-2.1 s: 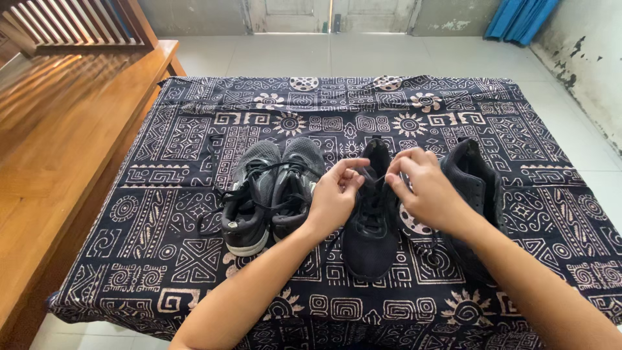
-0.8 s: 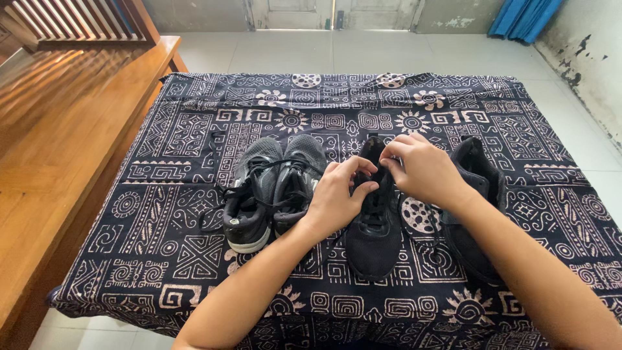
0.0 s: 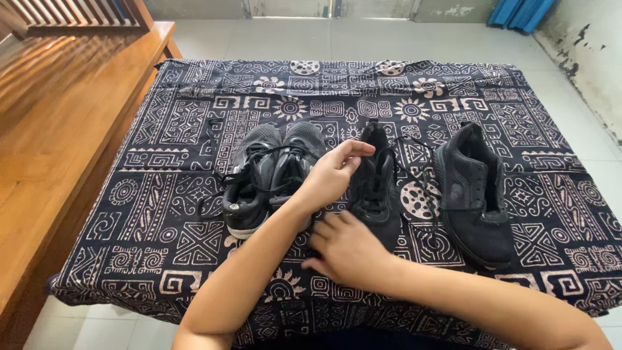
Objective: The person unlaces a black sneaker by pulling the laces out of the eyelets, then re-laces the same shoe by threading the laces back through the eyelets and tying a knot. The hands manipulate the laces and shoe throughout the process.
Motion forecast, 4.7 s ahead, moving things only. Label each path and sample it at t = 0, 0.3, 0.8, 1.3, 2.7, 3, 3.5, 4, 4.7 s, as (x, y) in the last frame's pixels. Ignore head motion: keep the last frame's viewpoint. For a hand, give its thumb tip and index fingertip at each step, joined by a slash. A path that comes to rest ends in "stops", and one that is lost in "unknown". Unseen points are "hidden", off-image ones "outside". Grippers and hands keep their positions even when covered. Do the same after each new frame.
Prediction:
black shoelace: (373, 197) (379, 186) (397, 142) (403, 171) (425, 153) (430, 150) (423, 153) (411, 173) (396, 179)
left hand: (358, 157)/(370, 151) (358, 152)/(364, 143) (289, 117)/(292, 149) (415, 153)/(396, 164) (421, 125)/(423, 112) (421, 132)/(413, 117) (417, 125)/(398, 118) (398, 158)/(394, 145) (377, 168)/(384, 168)
right hand: (307, 266)/(320, 246) (327, 239)/(330, 236) (436, 150)/(431, 152) (403, 164)/(406, 144) (434, 139)/(429, 137) (425, 137)/(432, 131) (429, 133)/(425, 130) (416, 162)/(414, 163) (399, 173)/(402, 167)

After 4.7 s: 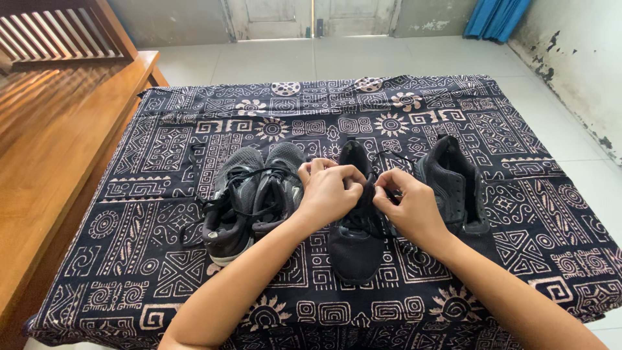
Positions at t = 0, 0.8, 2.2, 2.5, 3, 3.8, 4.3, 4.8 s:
left hand: (355, 186)/(362, 185) (372, 181)/(366, 177) (363, 184)/(360, 173) (359, 193)/(360, 183) stops

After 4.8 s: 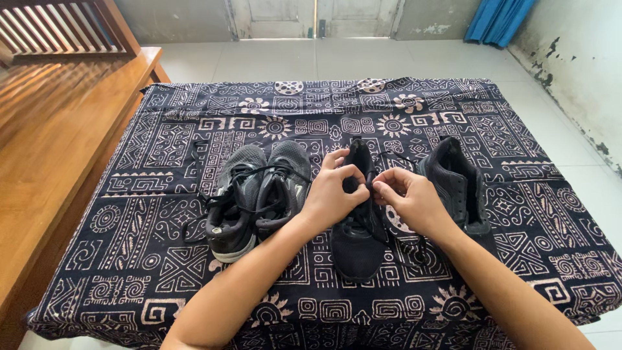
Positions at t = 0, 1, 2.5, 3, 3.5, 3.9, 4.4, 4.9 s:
left hand: (364, 190)/(360, 183) (372, 179)/(368, 174) (372, 179)/(370, 175) (374, 181)/(365, 172) (363, 193)/(361, 183) (363, 193)/(363, 184) (364, 189)/(364, 183) (364, 187)/(362, 182)
right hand: (379, 186)/(374, 185) (379, 183)/(378, 175) (382, 181)/(385, 173) (386, 181)/(383, 182) (376, 191)/(378, 183) stops

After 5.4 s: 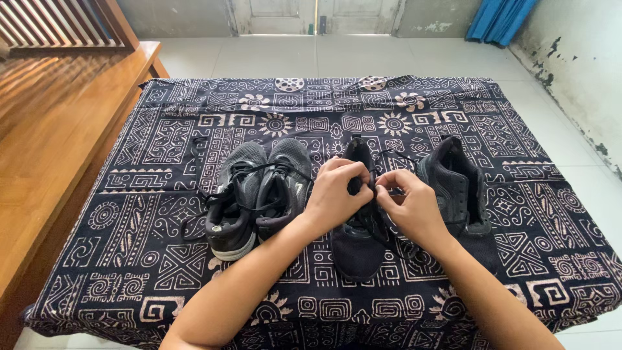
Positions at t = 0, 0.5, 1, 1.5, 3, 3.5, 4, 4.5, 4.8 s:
left hand: (367, 187)/(364, 179) (369, 180)/(368, 176) (381, 179)/(374, 178) (380, 179)/(375, 174) (378, 183)/(374, 179) (370, 185)/(361, 180) (368, 185)/(363, 183) stops
right hand: (379, 189)/(379, 183) (380, 187)/(381, 182) (386, 182)/(388, 177) (386, 180)/(382, 179) (396, 181)/(389, 184) (383, 191)/(385, 187) (379, 190)/(381, 183) stops

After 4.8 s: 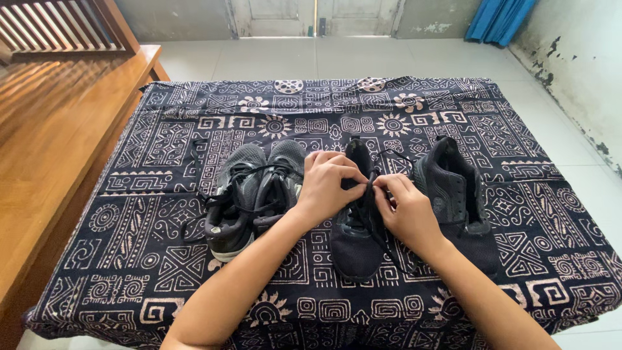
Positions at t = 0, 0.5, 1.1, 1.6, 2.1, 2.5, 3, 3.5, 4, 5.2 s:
black shoelace: (372, 198) (372, 198) (377, 200) (376, 199) (374, 199) (369, 198) (370, 197) (372, 196) (380, 190) (379, 186)
left hand: (362, 187)/(362, 182) (364, 189)/(360, 182) (369, 191)/(364, 185) (366, 191)/(365, 182) (364, 187)/(363, 184) (362, 184)/(356, 181) (363, 186)/(360, 182) (364, 186)/(360, 183) (374, 180)/(371, 171) (372, 175)/(374, 169)
right hand: (374, 191)/(377, 183) (378, 185)/(375, 183) (381, 182)/(377, 185) (383, 183)/(377, 186) (381, 187)/(375, 187) (374, 189)/(371, 184) (372, 188)/(374, 182) (375, 185)/(373, 182) (386, 176)/(391, 166) (387, 175)/(381, 177)

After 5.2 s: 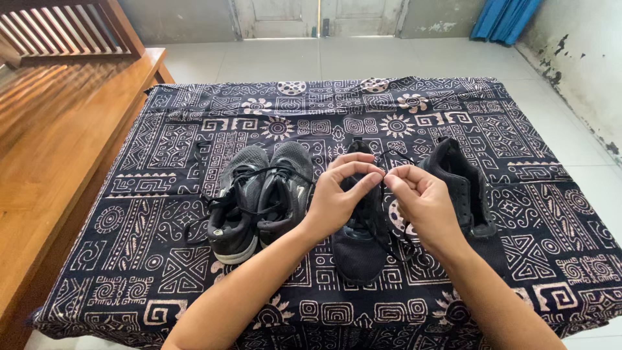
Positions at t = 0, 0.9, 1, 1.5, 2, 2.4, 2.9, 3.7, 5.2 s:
black shoelace: (383, 191) (380, 191) (379, 190) (381, 190) (379, 191) (380, 190) (388, 190) (376, 199) (374, 202)
left hand: (376, 180)/(378, 174) (370, 176)/(367, 171) (368, 177)/(360, 176) (370, 179)/(358, 183) (369, 178)/(357, 177) (368, 174)/(348, 175) (381, 176)/(358, 174) (364, 194)/(363, 186) (367, 186)/(365, 181)
right hand: (391, 180)/(385, 181) (378, 187)/(387, 180) (377, 187)/(383, 180) (385, 184)/(380, 182) (379, 187)/(383, 178) (379, 183)/(382, 176) (394, 177)/(388, 177) (378, 192)/(383, 186) (377, 195)/(379, 185)

